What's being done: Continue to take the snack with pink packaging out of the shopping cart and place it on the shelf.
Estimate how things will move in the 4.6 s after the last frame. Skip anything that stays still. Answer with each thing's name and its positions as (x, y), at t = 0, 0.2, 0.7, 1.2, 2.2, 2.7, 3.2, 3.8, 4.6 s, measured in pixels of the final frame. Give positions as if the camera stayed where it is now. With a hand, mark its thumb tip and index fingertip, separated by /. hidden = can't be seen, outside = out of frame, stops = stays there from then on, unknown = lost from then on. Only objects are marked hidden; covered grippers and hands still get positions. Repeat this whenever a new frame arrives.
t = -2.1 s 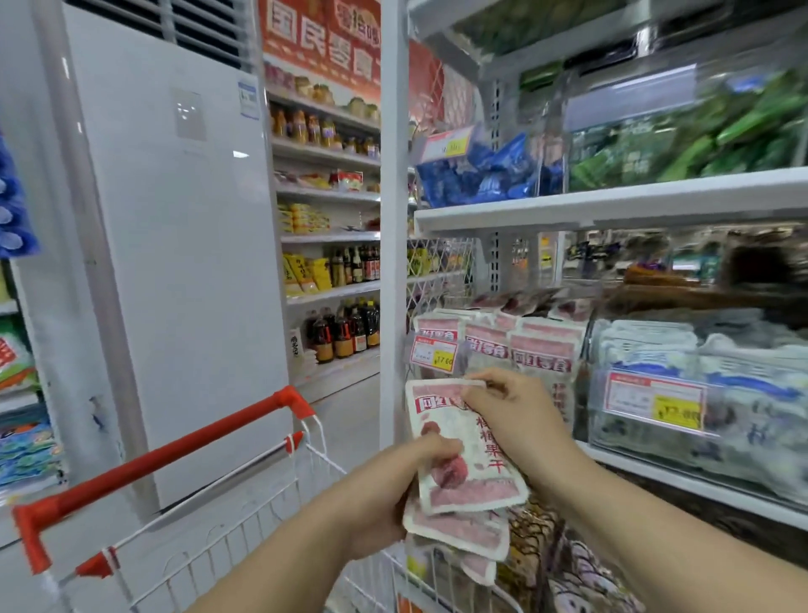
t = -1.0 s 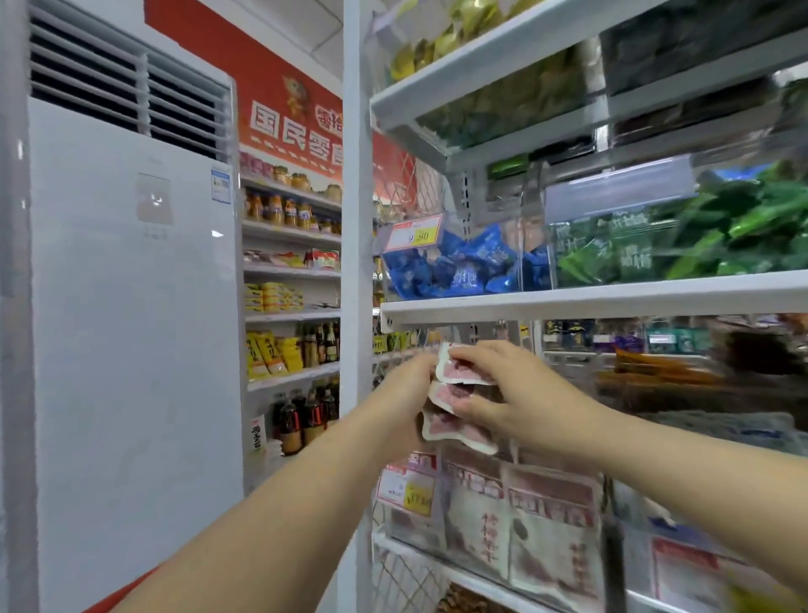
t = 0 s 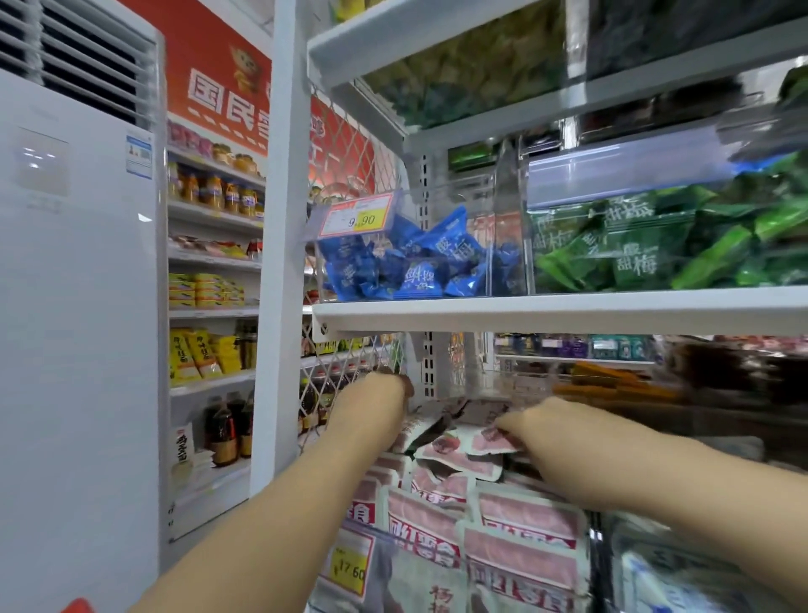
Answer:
stack of pink snack packets: (461, 444) (478, 454) (493, 466) (482, 467) (437, 465) (437, 465) (437, 465) (437, 465) hidden
pink snack packet: hidden hidden hidden hidden hidden outside outside outside (493, 447)
left hand: (392, 404)/(408, 395) (484, 467)/(476, 428) (489, 463)/(492, 449) (482, 459)/(479, 431) outside outside outside outside (401, 512)/(428, 481)
right hand: (538, 453)/(506, 452) (534, 491)/(508, 469) (516, 484)/(488, 471) (509, 540)/(480, 461) outside outside outside outside (489, 440)/(462, 368)

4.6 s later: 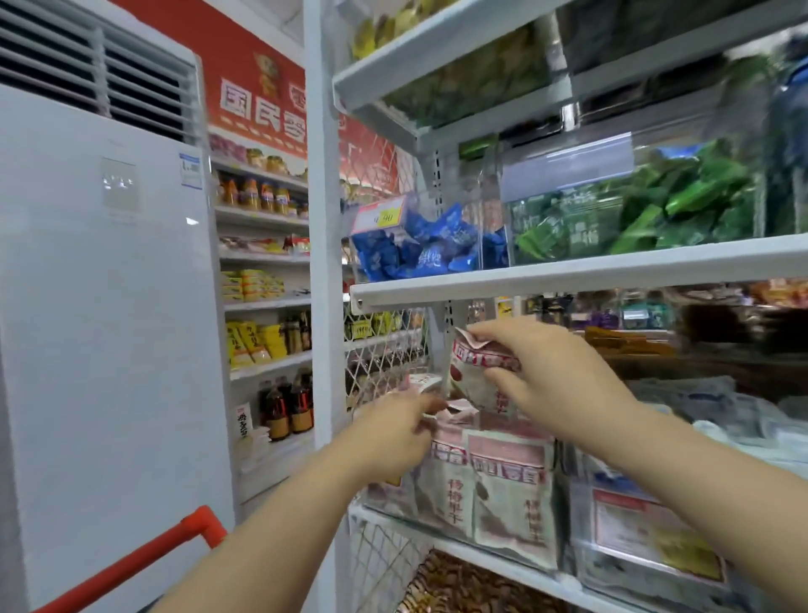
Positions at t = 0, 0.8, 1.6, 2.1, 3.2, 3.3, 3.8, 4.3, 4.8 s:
pink snack packet: (485, 377) (472, 393) (409, 371) (498, 388) (494, 423) (493, 421) hidden hidden hidden
left hand: (424, 431)/(445, 414) (415, 428)/(415, 395) (396, 426)/(390, 435) (434, 426)/(451, 431) (486, 450)/(480, 454) (488, 451)/(477, 452) (453, 461)/(453, 429) outside outside
right hand: (481, 372)/(461, 322) (464, 372)/(455, 340) (416, 361)/(410, 328) (498, 372)/(479, 338) (506, 444)/(524, 457) (500, 447)/(509, 455) (454, 436)/(445, 434) outside outside

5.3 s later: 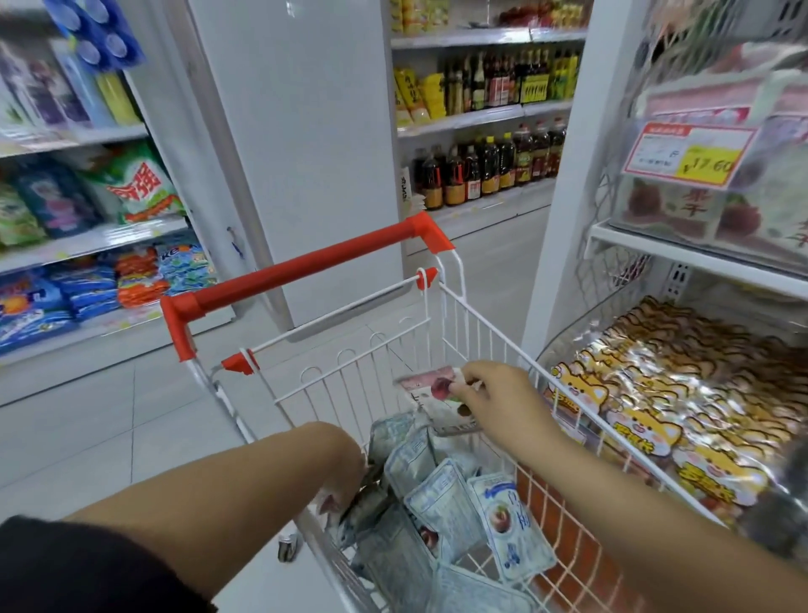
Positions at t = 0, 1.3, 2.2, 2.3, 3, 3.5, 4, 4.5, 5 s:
pink snack packet: (438, 399) (613, 462) (575, 492) (559, 495) (538, 490) (522, 455) (562, 269) outside outside
pink snack packet: hidden hidden (556, 555) (569, 566) (574, 560) (558, 530) (629, 392) outside (692, 72)
pink snack packet: (331, 502) (560, 454) (507, 483) (491, 487) (470, 487) (445, 467) (508, 347) (637, 99) (604, 80)
left hand: (331, 504)/(322, 501) (499, 427)/(530, 436) (537, 481)/(550, 468) (524, 482)/(538, 471) (484, 438)/(511, 455) (500, 468)/(496, 452) (509, 305)/(512, 301) (635, 49)/(604, 60) (598, 50)/(586, 45)
right hand: (454, 387)/(464, 405) (633, 422)/(604, 408) (588, 429)/(561, 441) (568, 430)/(546, 452) (504, 414)/(497, 417) (562, 385)/(559, 341) (648, 404)/(682, 340) outside (678, 58)/(745, 67)

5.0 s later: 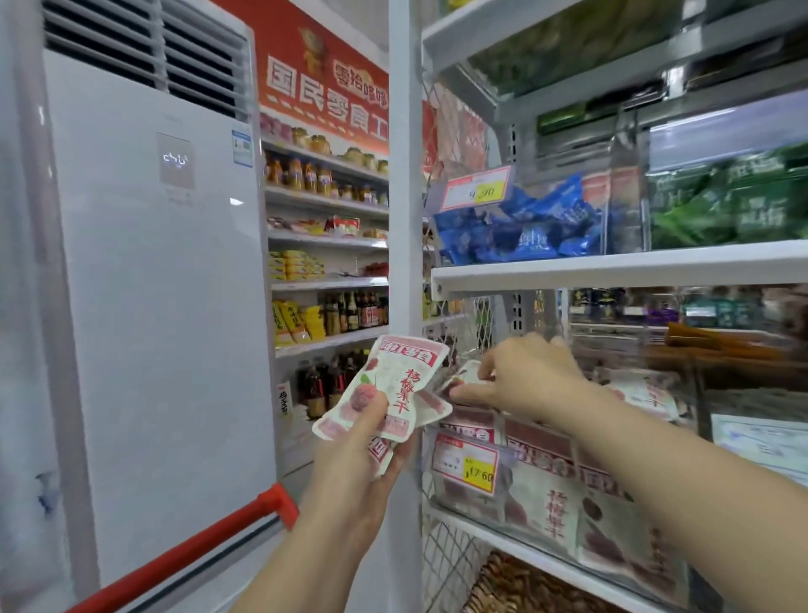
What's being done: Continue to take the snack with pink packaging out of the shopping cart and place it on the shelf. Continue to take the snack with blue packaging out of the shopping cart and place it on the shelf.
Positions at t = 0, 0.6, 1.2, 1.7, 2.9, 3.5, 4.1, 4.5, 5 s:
pink snack packet: (396, 383) (423, 362) (599, 365) (632, 427) stops
pink snack packet: (466, 378) (486, 376) stops
pink snack packet: (391, 430) (424, 408) (529, 363) (558, 388) (551, 398) stops
left hand: (389, 399)/(384, 388) (415, 378)/(412, 364) (529, 356)/(548, 358) (551, 409)/(560, 396) (557, 422)/(540, 382) (565, 421)/(543, 378) outside outside outside
right hand: (445, 392)/(488, 389) (492, 361)/(476, 298) (655, 382)/(589, 358) (588, 401)/(563, 342) (589, 455)/(582, 390) (575, 446)/(573, 383) outside outside outside

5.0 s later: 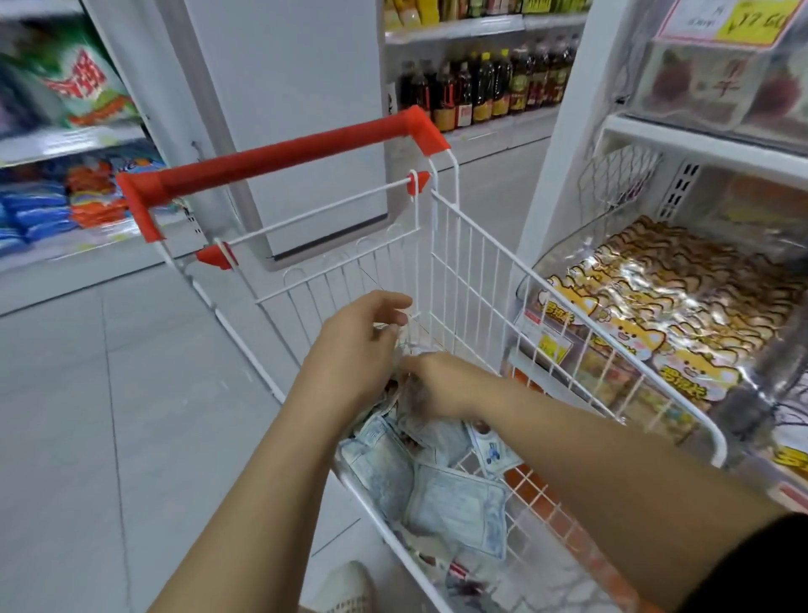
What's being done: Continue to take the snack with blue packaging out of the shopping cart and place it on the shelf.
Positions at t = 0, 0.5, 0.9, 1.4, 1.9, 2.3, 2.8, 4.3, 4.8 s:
blue and white snack packet: (409, 394) (451, 304) (370, 303) (372, 307) (378, 308) (532, 342) outside outside outside
blue and white snack packet: hidden (427, 424) (427, 424) (416, 423) (525, 318) (652, 370) outside hidden hidden
left hand: (391, 325)/(414, 303) (398, 280)/(357, 267) (382, 291)/(327, 262) (378, 289)/(337, 259) (379, 287)/(374, 292) (593, 320)/(583, 323) outside unknown
right hand: (421, 404)/(392, 381) (472, 332)/(482, 316) (446, 378)/(433, 341) (423, 445)/(413, 388) (570, 363)/(571, 361) (685, 414)/(713, 429) outside unknown

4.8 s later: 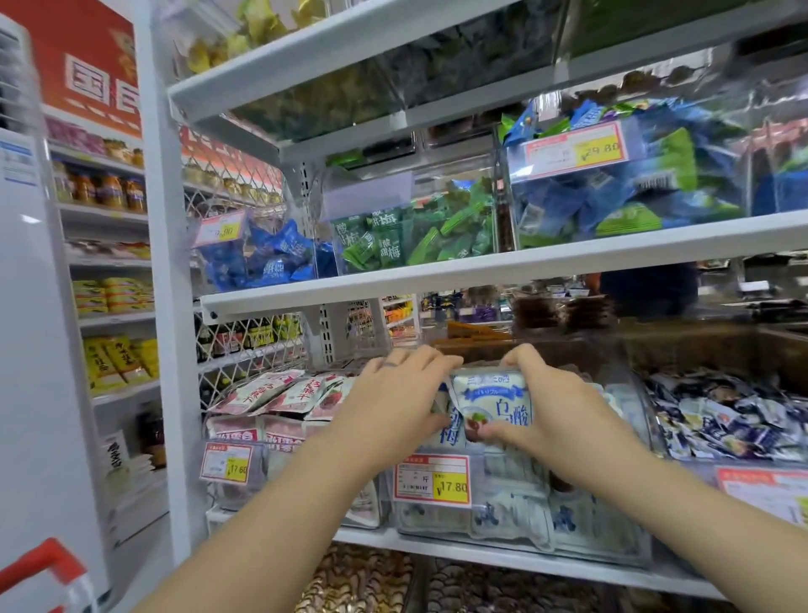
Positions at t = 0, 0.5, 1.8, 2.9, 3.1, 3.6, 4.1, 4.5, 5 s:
blue and white snack packet: (444, 421) (429, 421) (429, 411) hidden hidden hidden hidden hidden hidden
blue and white snack packet: (494, 407) (495, 437) (480, 438) hidden hidden hidden hidden hidden hidden
left hand: (455, 415)/(466, 343) (440, 421)/(443, 397) (444, 503)/(453, 412) outside outside outside outside outside outside
right hand: (469, 435)/(501, 375) (489, 445)/(509, 424) (463, 510)/(470, 427) outside outside outside outside outside outside

